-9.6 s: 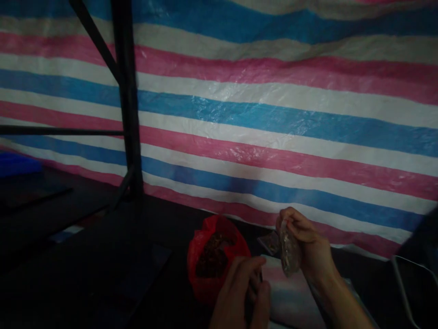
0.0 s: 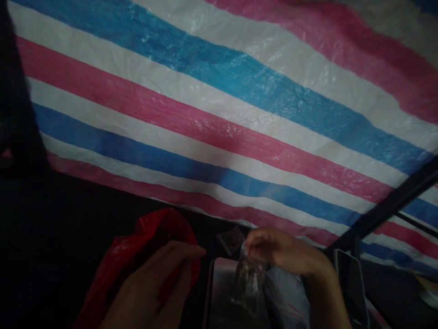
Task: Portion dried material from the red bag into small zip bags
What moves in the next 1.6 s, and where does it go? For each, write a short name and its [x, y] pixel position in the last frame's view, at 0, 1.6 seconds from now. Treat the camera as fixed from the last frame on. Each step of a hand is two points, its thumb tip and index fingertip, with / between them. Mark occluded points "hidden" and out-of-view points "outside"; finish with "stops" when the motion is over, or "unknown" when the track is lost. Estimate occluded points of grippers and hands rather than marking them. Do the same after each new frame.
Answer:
small clear zip bag of dried material: [248, 280] [236, 290]
right hand: [252, 253]/[248, 254] [243, 263]/[235, 265]

